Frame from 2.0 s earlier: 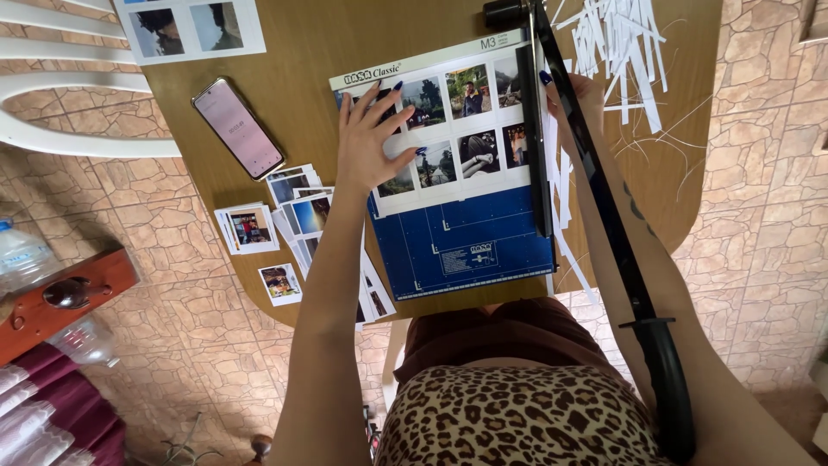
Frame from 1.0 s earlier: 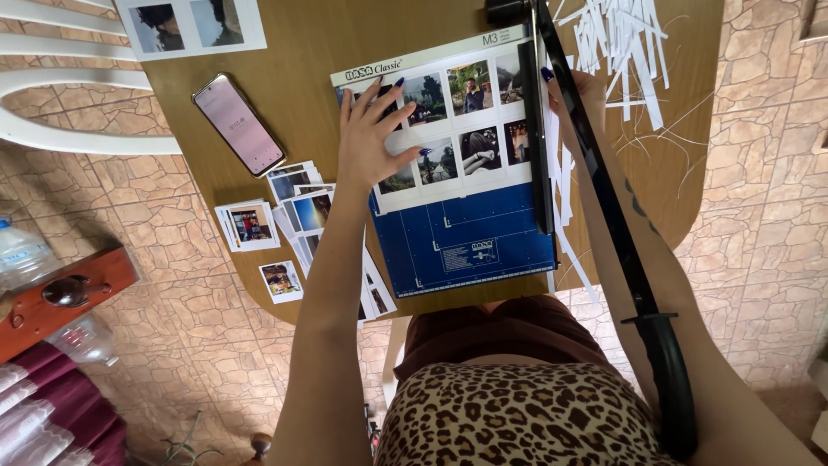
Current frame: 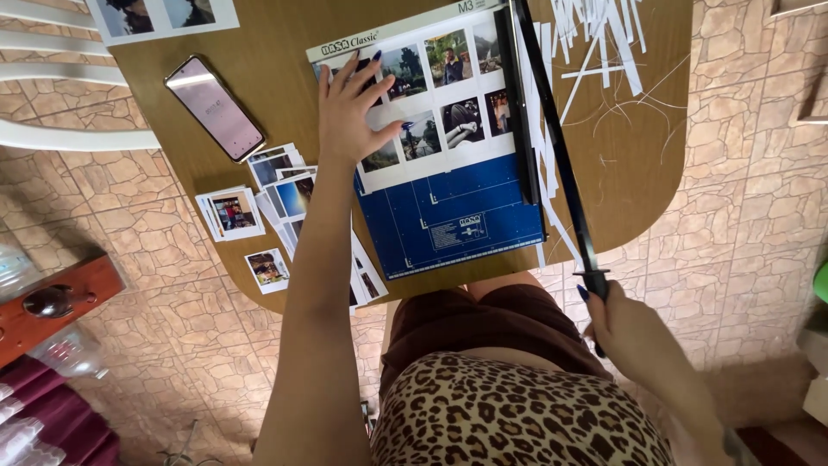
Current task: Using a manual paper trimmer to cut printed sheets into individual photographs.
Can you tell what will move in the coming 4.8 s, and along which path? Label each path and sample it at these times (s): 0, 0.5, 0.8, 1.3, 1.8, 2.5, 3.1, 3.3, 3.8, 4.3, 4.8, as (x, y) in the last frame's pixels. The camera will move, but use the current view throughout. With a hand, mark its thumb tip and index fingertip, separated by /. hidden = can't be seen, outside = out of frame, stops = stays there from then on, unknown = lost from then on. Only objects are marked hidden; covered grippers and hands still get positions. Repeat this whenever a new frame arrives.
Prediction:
black trimmer blade arm with handle: (563, 162) (538, 145) (535, 141) (594, 178) stops
right hand: (588, 296)/(590, 314) (554, 272)/(563, 269) (551, 266)/(560, 262) (650, 322)/(631, 342) (663, 254)/(644, 270) (521, 67)/(517, 55) (532, 63)/(530, 61) (528, 61)/(528, 62) (521, 67)/(516, 43) (519, 67)/(519, 45) (521, 66)/(514, 51)

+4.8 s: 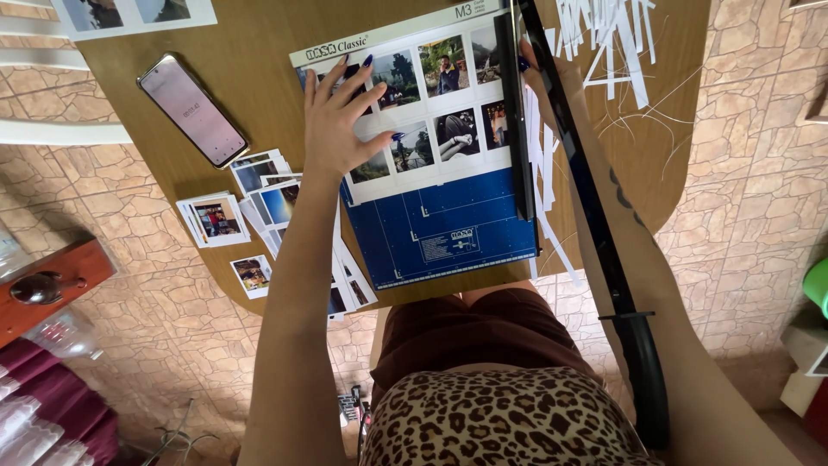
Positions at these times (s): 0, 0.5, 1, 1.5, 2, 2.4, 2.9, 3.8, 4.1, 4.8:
black trimmer blade arm with handle: (595, 214) (595, 214) (595, 214) (595, 214) (587, 204) (550, 167) (534, 147) (598, 207) stops
right hand: (523, 71)/(516, 54) (521, 71)/(520, 58) (528, 103)/(527, 81) (533, 134)/(529, 111) (625, 348)/(634, 365) (565, 309)/(567, 317) (543, 277)/(548, 276) (641, 64)/(599, 95) outside (549, 89)/(558, 50)

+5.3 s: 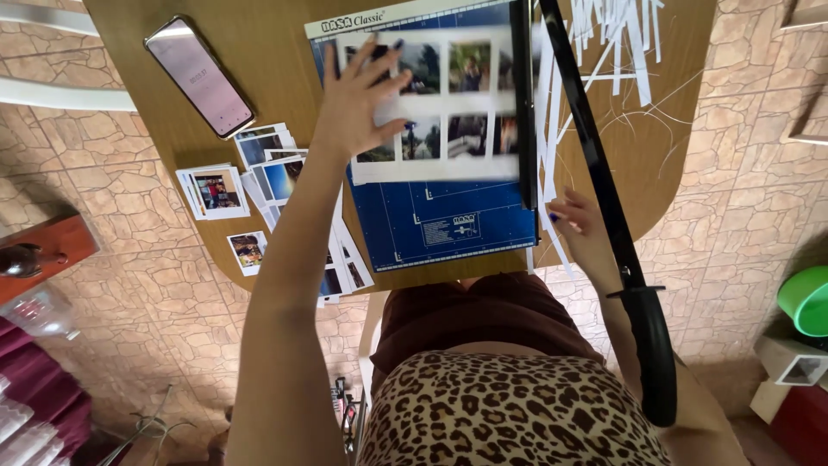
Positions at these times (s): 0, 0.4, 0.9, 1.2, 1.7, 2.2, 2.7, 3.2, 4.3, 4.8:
printed sheet of eight photos: (435, 106) (424, 150) (442, 99) (440, 93) (435, 98) stops
left hand: (414, 122)/(415, 77) (450, 176)/(414, 129) (468, 136)/(471, 74) (424, 107)/(416, 55) (403, 120)/(402, 66) stops
right hand: (554, 213)/(546, 204) (576, 178)/(583, 164) (584, 128)/(583, 111) (564, 80)/(570, 65) (542, 41)/(544, 63) (539, 38)/(549, 68) (537, 35)/(542, 59) (536, 37)/(538, 57) (536, 34)/(542, 63) unknown

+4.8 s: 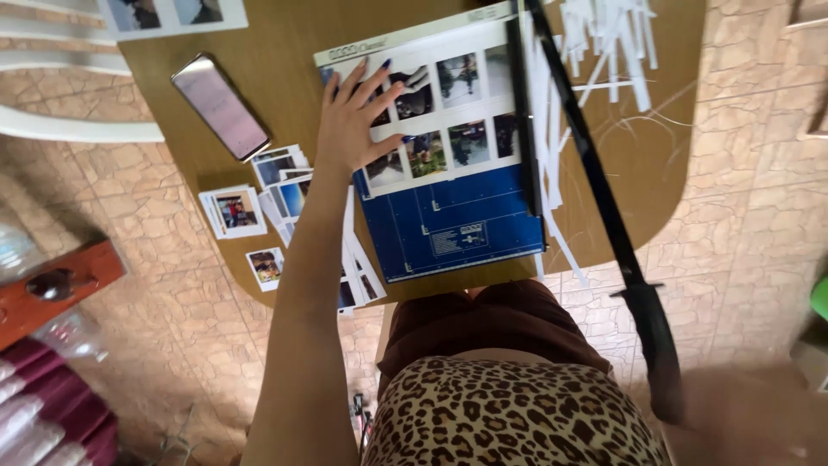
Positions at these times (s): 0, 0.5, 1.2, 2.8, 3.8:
black trimmer blade arm with handle: (604, 197) (604, 197) (579, 192) (596, 199) (596, 199)

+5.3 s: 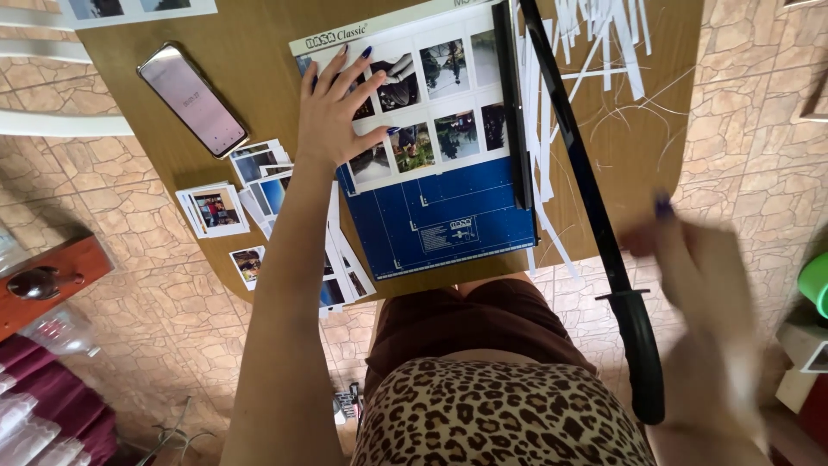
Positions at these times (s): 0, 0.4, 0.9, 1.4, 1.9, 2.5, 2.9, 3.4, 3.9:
printed sheet of eight photos: (424, 104) (425, 101) (426, 100) (428, 100) (424, 102) (423, 103) (425, 103) (474, 156) (487, 158)
black trimmer blade arm with handle: (591, 194) (570, 173) (543, 143) (534, 136) (586, 195) stops
left hand: (393, 126)/(386, 74) (393, 123)/(388, 72) (394, 123)/(389, 70) (395, 123)/(390, 70) (394, 125)/(388, 73) (394, 128)/(388, 76) (394, 133)/(390, 77) (445, 184)/(436, 139) (459, 197)/(454, 152)
right hand: (654, 204)/(615, 234) (594, 311)/(591, 330) (556, 278)/(553, 282) (544, 261)/(545, 253) (670, 353)/(670, 296) (608, 25)/(572, 31) (566, 23)/outside (554, 126)/(561, 108) (573, 170)/(584, 163)

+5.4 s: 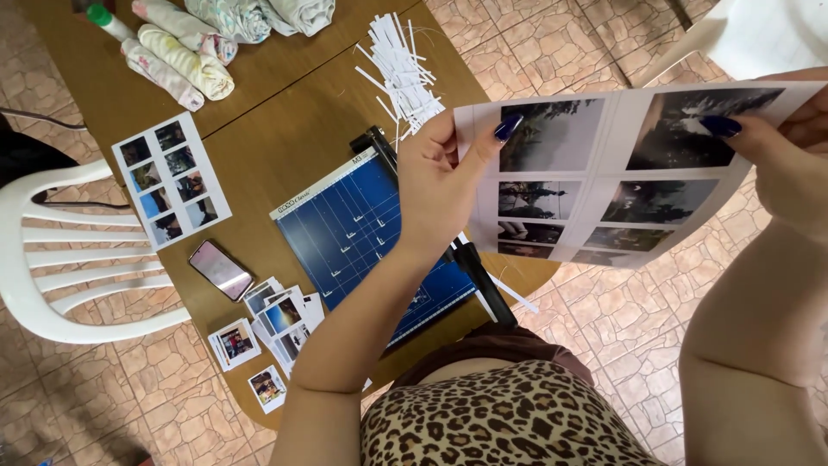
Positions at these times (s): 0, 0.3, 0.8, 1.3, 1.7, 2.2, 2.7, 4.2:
printed sheet of eight photos: (605, 179) (601, 177) (320, 187) (357, 279) (392, 235) (383, 230) (373, 220) (373, 225)
thin white paper sliver: hidden hidden (635, 67) (515, 167) (458, 176) (411, 127) hidden hidden
left hand: (499, 129)/(499, 131) (494, 167)/(485, 133) (261, 217)/(252, 214) (414, 261)/(385, 235) (425, 242)/(400, 211) (372, 250)/(358, 217) (360, 242)/(346, 211) (356, 236)/(341, 209)
right hand: (729, 114)/(776, 95) (735, 106)/(787, 94) (653, 88)/(637, 114) (531, 172)/(526, 187) (462, 181)/(469, 196) (405, 136)/(413, 137) (474, 132)/(486, 140) (429, 170)/(425, 175)

